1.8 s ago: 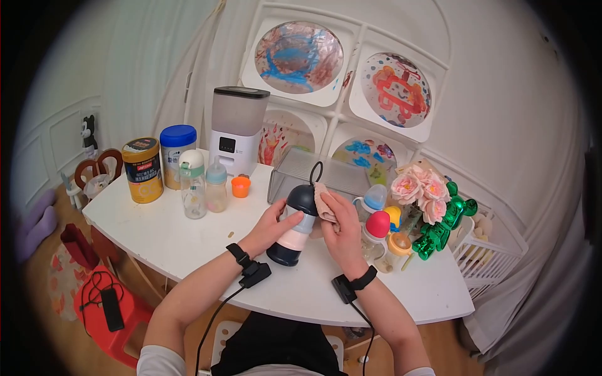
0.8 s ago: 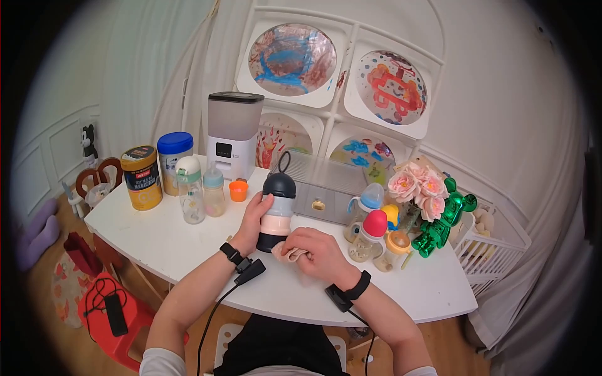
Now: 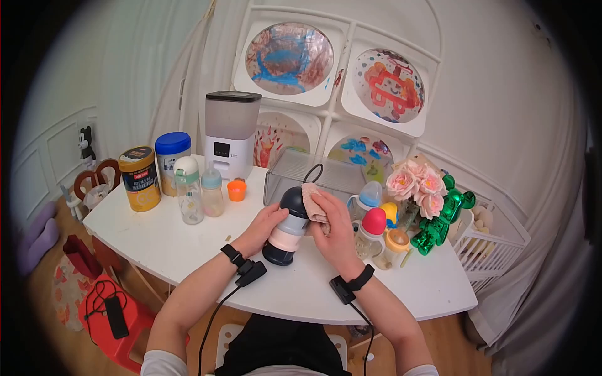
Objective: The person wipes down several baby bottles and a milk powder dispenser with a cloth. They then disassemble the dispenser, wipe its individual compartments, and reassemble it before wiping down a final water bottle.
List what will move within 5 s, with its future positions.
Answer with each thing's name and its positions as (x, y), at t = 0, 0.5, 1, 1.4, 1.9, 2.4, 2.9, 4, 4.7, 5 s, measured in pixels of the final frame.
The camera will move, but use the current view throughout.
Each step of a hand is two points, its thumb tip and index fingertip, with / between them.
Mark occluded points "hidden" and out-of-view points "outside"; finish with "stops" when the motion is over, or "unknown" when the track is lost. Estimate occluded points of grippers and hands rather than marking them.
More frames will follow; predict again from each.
navy, blue and pink stacked milk powder dispenser: (290, 227) (280, 216) (271, 209) (267, 205) (286, 228) (277, 214) (268, 208) (289, 227) (267, 206) (269, 207)
pale pink cloth: (314, 205) (293, 229) (280, 252) (292, 262) (307, 207) (289, 236) (284, 242) (313, 207) (284, 243) (286, 244)
left hand: (286, 208)/(296, 208) (278, 198)/(283, 203) (258, 185)/(275, 193) (244, 181)/(274, 188) (282, 204)/(294, 209) (266, 190)/(284, 198) (246, 183)/(277, 195) (287, 209)/(293, 210) (246, 184)/(273, 192) (251, 184)/(275, 193)
right hand: (320, 220)/(317, 197) (302, 241)/(290, 224) (293, 258)/(283, 252) (302, 258)/(292, 257) (311, 225)/(306, 201) (299, 246)/(287, 233) (299, 252)/(283, 241) (317, 222)/(312, 198) (299, 252)/(282, 239) (300, 251)/(285, 241)

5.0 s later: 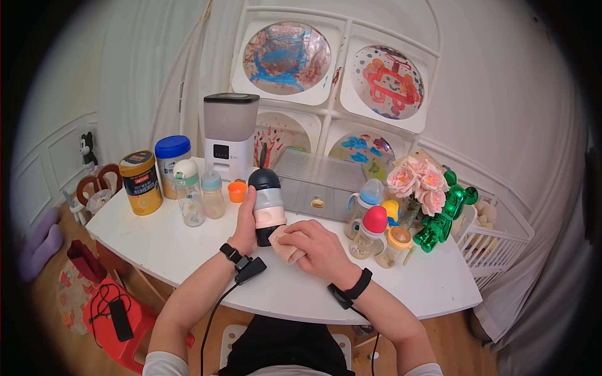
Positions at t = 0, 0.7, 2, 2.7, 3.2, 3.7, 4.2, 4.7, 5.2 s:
navy, blue and pink stacked milk powder dispenser: (268, 208) (285, 223) (271, 211) (285, 231) (276, 211) (266, 207) (270, 212) (286, 230) (281, 217)
pale pink cloth: (285, 244) (324, 203) (292, 252) (312, 205) (289, 229) (281, 249) (304, 255) (322, 203) (299, 218)
left hand: (249, 185)/(274, 193) (272, 197)/(292, 205) (251, 187)/(273, 195) (284, 203)/(294, 205) (270, 193)/(276, 198) (249, 186)/(271, 193) (256, 189)/(280, 196) (289, 213)/(291, 201) (276, 200)/(283, 197)
right hand: (300, 251)/(284, 241) (327, 217)/(328, 195) (303, 254)/(289, 249) (316, 219)/(316, 194) (300, 241)/(288, 221) (293, 257)/(276, 245) (303, 248)/(292, 243) (326, 217)/(327, 192) (309, 230)/(300, 209)

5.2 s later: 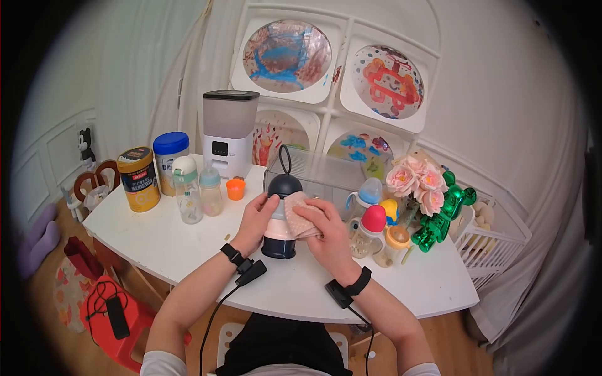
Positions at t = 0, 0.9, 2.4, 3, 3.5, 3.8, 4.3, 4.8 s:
navy, blue and pink stacked milk powder dispenser: (280, 215) (266, 204) (284, 226) (270, 207) (267, 208) (269, 209) (286, 228) (271, 204)
pale pink cloth: (299, 216) (283, 244) (306, 204) (286, 237) (287, 248) (297, 248) (318, 202) (282, 236)
left hand: (276, 197)/(282, 195) (248, 185)/(266, 188) (285, 204)/(290, 197) (255, 186)/(268, 188) (248, 185)/(272, 189) (247, 182)/(278, 188) (287, 206)/(291, 196) (257, 185)/(268, 185)
right hand: (309, 229)/(300, 207) (299, 248)/(284, 237) (312, 221)/(311, 194) (298, 245)/(283, 230) (297, 249)/(287, 240) (308, 244)/(297, 242) (323, 215)/(324, 190) (294, 246)/(279, 231)

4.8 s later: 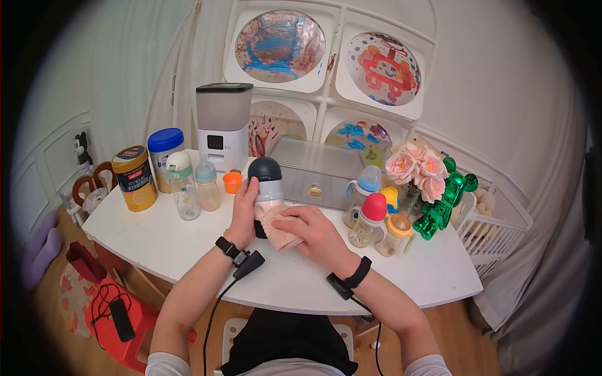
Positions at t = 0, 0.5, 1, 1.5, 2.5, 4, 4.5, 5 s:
pale pink cloth: (280, 228) (280, 239) (287, 241) (301, 236) (281, 234) (288, 219) (282, 240) (297, 243)
left hand: (253, 177)/(265, 177) (259, 177)/(266, 179) (266, 185)/(265, 176) (256, 176)/(266, 176) (251, 178)/(270, 186) (268, 183)/(278, 185) (250, 175)/(270, 183) (253, 180)/(275, 184)
right hand: (293, 238)/(277, 223) (293, 246)/(278, 232) (297, 242)/(285, 234) (307, 234)/(298, 228) (292, 244)/(275, 229) (298, 229)/(286, 208) (290, 247)/(279, 232) (300, 239)/(289, 236)

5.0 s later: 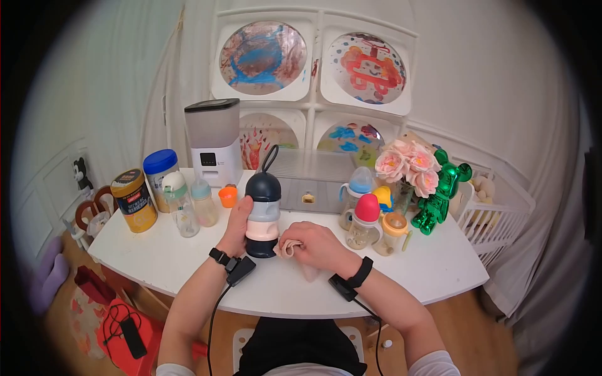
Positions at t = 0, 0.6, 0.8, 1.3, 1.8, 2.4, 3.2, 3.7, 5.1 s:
navy, blue and pink stacked milk powder dispenser: (263, 215) (280, 227) (275, 224) (267, 211) (267, 215) (277, 227) (258, 208) (258, 208) (273, 215)
pale pink cloth: (293, 251) (301, 204) (292, 213) (278, 243) (300, 229) (296, 208) (276, 243) (280, 248) (282, 223)
left hand: (245, 194)/(268, 195) (272, 209)/(283, 199) (271, 207)/(279, 195) (249, 196)/(268, 195) (247, 197)/(268, 193) (268, 208)/(277, 195) (232, 189)/(264, 196) (244, 188)/(264, 195) (256, 195)/(276, 202)
right hand: (295, 247)/(284, 245) (313, 216)/(307, 192) (301, 227)/(291, 206) (287, 251)/(276, 238) (307, 233)/(300, 223) (303, 223)/(294, 198) (288, 252)/(266, 237) (289, 255)/(272, 241) (294, 237)/(279, 218)

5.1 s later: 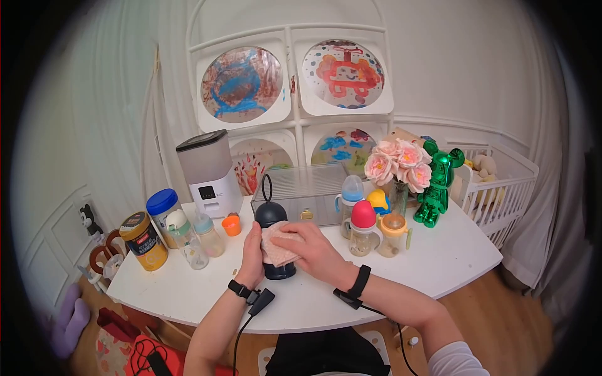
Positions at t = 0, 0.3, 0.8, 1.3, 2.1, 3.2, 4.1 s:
navy, blue and pink stacked milk powder dispenser: (273, 237) (261, 234) (244, 234) (244, 230) (253, 226) stops
pale pink cloth: (279, 244) (277, 260) (295, 264) (298, 241) (291, 250) (285, 241) (298, 231)
left hand: (253, 221)/(273, 224) (236, 221)/(268, 222) (219, 222)/(248, 211) (219, 217)/(247, 213) (234, 217)/(256, 212) (238, 217)/(260, 216) (257, 222)/(229, 207)
right hand: (294, 255)/(275, 240) (290, 268)/(271, 258) (293, 258)/(279, 247) (303, 238)/(295, 222) (292, 239)/(288, 235) (292, 250)/(281, 233) (306, 237)/(301, 230)

